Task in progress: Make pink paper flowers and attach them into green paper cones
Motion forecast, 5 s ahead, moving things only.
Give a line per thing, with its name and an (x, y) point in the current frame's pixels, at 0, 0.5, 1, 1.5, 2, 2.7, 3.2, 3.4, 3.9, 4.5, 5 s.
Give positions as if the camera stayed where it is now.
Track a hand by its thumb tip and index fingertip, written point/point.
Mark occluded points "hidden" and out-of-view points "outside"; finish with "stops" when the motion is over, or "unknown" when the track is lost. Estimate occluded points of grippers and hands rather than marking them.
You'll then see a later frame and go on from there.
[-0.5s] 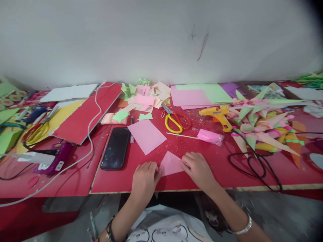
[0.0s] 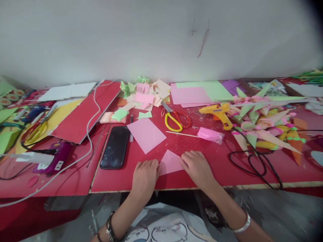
left hand: (158, 166)/(156, 170) (160, 173)/(166, 161) (163, 172)/(166, 157) (163, 164)/(162, 156) (162, 161)/(160, 155) (159, 175)/(170, 157) (157, 174)/(170, 156) (157, 173)/(169, 156) (157, 174)/(170, 157) (166, 179)/(173, 155) (177, 158)/(176, 158)
right hand: (182, 157)/(184, 164) (181, 157)/(184, 163) (180, 157)/(183, 163) (181, 157)/(183, 163) (180, 157)/(184, 163) (180, 157)/(183, 162) (170, 177)/(163, 171) (171, 180)/(163, 173) (197, 175)/(189, 169) (187, 168)/(182, 156) (185, 157)/(184, 159)

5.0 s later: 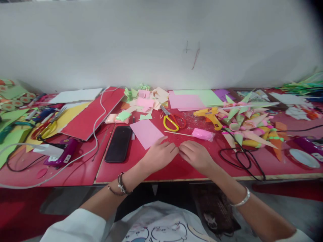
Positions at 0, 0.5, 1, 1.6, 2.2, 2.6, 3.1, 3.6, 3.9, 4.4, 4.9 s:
pink paper square: (172, 158) (173, 159) (167, 145) (162, 149) (164, 150) (165, 151) (162, 135) (158, 133) (164, 135) (158, 133) (152, 132)
left hand: (173, 151)/(172, 152) (165, 150)/(163, 154) (153, 146)/(158, 137) (161, 151)/(160, 156) (154, 145)/(146, 157) (147, 143)/(150, 154) (149, 140)/(149, 144) (154, 139)/(152, 139) (156, 143)/(152, 148) (153, 138)/(150, 134) (150, 141)/(149, 137)
right hand: (180, 151)/(180, 153) (179, 148)/(182, 154) (180, 143)/(182, 150) (164, 163)/(166, 140) (180, 150)/(172, 145) (178, 149)/(172, 148) (173, 134)/(174, 137) (169, 133)/(171, 136) (172, 132)/(174, 135) (168, 129)/(169, 123) (159, 137)/(158, 136)

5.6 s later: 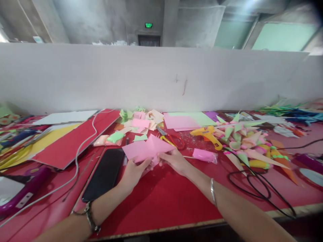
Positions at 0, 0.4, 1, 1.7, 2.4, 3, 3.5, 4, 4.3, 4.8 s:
pink paper square: (153, 149) (156, 146) (157, 150) (157, 154) (154, 157) (157, 159) (156, 147) (161, 143) (160, 142) (163, 147)
left hand: (153, 157)/(152, 160) (150, 151)/(150, 155) (156, 156)/(157, 162) (157, 160)/(155, 164) (156, 163)/(155, 167) (156, 163)/(153, 169) (163, 150)/(159, 166) (164, 147)/(163, 156) (162, 146)/(159, 158) (165, 152)/(159, 161)
right hand: (158, 153)/(158, 158) (159, 153)/(159, 157) (163, 155)/(162, 157) (160, 159)/(160, 159) (156, 164)/(153, 160) (159, 157)/(161, 157) (163, 148)/(159, 143) (166, 147)/(163, 142) (166, 145)/(163, 141) (165, 150)/(167, 154)

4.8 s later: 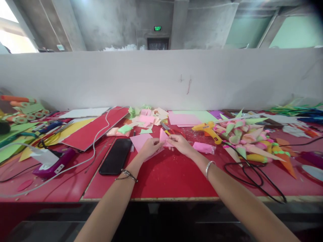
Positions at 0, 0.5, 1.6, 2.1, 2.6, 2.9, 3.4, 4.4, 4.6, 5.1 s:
left hand: (165, 141)/(161, 150) (165, 143)/(162, 150) (165, 140)/(161, 147) (158, 136)/(155, 144) (159, 137)/(155, 146) (160, 138)/(156, 147) (163, 139)/(161, 149) (161, 139)/(158, 146) (162, 140)/(160, 147) (166, 143)/(165, 150)
right hand: (166, 141)/(168, 144) (164, 141)/(165, 146) (166, 137)/(169, 144) (165, 142)/(165, 131) (166, 144)/(163, 138) (168, 142)/(164, 139) (167, 140)/(169, 143) (168, 140)/(162, 138) (166, 142)/(164, 142) (167, 138)/(172, 139)

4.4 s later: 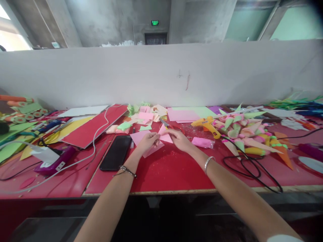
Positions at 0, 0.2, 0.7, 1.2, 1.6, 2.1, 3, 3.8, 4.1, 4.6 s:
pink paper square: (165, 134) (164, 132) (167, 133) (166, 133) (168, 137) (170, 139) (168, 129) stops
pink paper sheet: (142, 139) (142, 139) (142, 139) (142, 139) (142, 139) (142, 139) (142, 139) (165, 165) (173, 173) (177, 160)
left hand: (161, 134)/(158, 142) (161, 135)/(159, 142) (166, 138)/(164, 146) (167, 139)/(166, 145) (168, 143)/(169, 148) (169, 145)/(165, 150) (162, 134)/(162, 144) (167, 214)/(177, 185) (161, 191)/(167, 188) (155, 140)/(156, 143)
right hand: (167, 135)/(161, 134) (165, 137)/(163, 138) (166, 134)/(171, 135) (165, 135)/(166, 130) (166, 134)/(166, 139) (169, 130)/(170, 136) (169, 129)/(170, 138) (178, 187)/(166, 162) (186, 198)/(175, 177) (198, 159)/(192, 152)

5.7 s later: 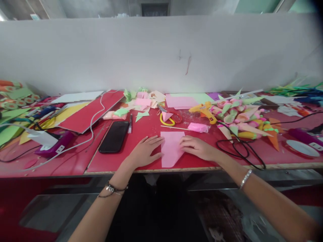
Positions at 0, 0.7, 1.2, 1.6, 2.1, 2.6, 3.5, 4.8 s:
left hand: (163, 154)/(166, 140) (167, 159)/(164, 137) (167, 161)/(164, 137) (167, 161)/(164, 138) (167, 163)/(166, 141) (167, 166)/(168, 143) (166, 166)/(168, 143) (171, 174)/(171, 151)
right hand: (181, 148)/(178, 152) (166, 142)/(172, 144) (166, 141)/(171, 144) (166, 141)/(167, 143) (166, 140)/(169, 144) (174, 150)/(167, 150) (187, 152)/(180, 148) (182, 174)/(175, 151)

